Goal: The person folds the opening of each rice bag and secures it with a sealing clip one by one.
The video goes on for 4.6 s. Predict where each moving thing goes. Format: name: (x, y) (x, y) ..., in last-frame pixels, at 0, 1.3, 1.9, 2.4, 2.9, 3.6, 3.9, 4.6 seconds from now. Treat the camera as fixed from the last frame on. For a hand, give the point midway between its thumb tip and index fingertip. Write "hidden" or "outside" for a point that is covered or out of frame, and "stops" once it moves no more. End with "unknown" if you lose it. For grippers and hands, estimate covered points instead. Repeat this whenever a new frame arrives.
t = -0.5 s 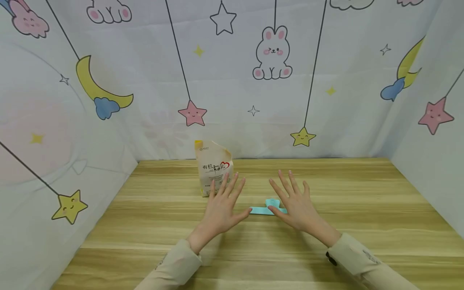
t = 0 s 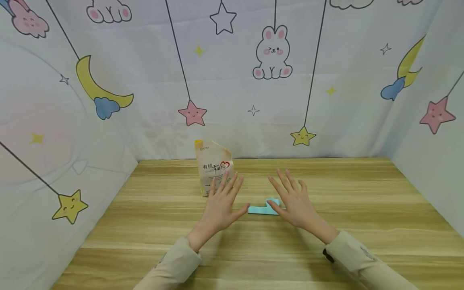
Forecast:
left hand: (241, 189) (232, 176) (227, 169) (222, 159) (220, 148) (215, 134) (216, 133) (218, 138)
right hand: (264, 188) (258, 178) (254, 172) (251, 166) (244, 162) (239, 152) (238, 150) (228, 148)

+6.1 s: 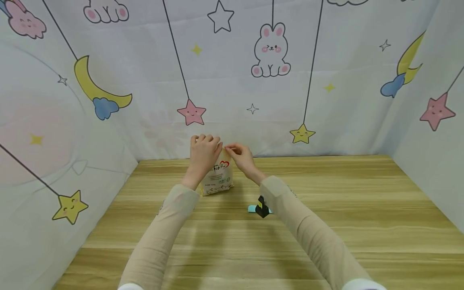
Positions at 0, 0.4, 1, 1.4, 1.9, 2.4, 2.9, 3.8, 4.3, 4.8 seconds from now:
left hand: (217, 142) (217, 145) (218, 148) (218, 149) (216, 149) (216, 148) (213, 145) (208, 145) stops

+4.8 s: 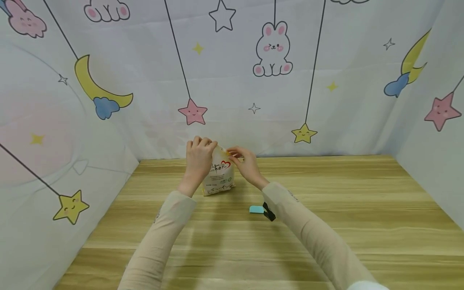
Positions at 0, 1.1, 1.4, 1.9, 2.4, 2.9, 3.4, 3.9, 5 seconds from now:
turquoise sealing clip: (258, 209) (258, 209) (258, 209) (258, 209) (258, 209) (258, 209) (258, 209) (258, 209) (273, 208)
right hand: (224, 153) (236, 157) (238, 159) (245, 168) (252, 178) (260, 186) (267, 192) (268, 200) (268, 204)

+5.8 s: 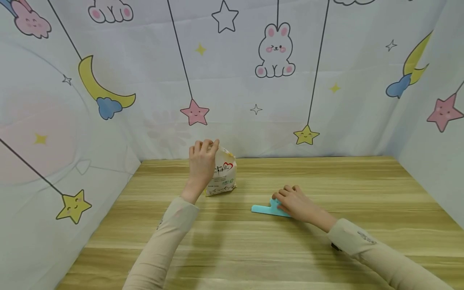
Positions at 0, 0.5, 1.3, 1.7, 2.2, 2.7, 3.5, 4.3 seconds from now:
turquoise sealing clip: (276, 209) (276, 208) (274, 201) (274, 198) (273, 194) (271, 188) (267, 179) (263, 172)
right hand: (270, 202) (271, 204) (269, 199) (269, 197) (268, 193) (266, 186) (262, 178) (259, 170)

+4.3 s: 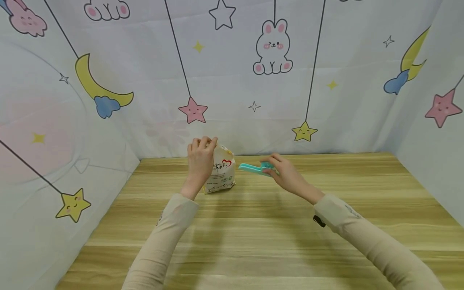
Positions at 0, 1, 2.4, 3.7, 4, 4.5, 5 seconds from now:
turquoise sealing clip: (261, 169) (258, 160) (250, 153) (240, 149) (239, 148) (238, 148) (234, 148)
right hand: (257, 167) (255, 157) (248, 149) (239, 143) (239, 144) (238, 143) (234, 143)

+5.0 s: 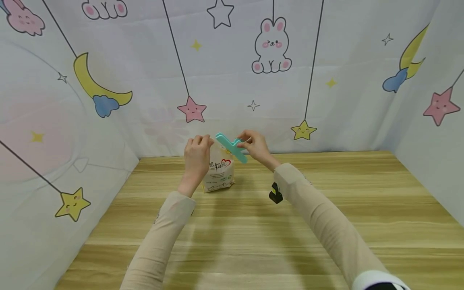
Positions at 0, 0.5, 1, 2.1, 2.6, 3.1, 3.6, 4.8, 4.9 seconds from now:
right hand: (233, 142) (231, 142) (229, 141) (226, 140) (225, 140) (225, 139) (225, 138) (230, 152) (230, 152)

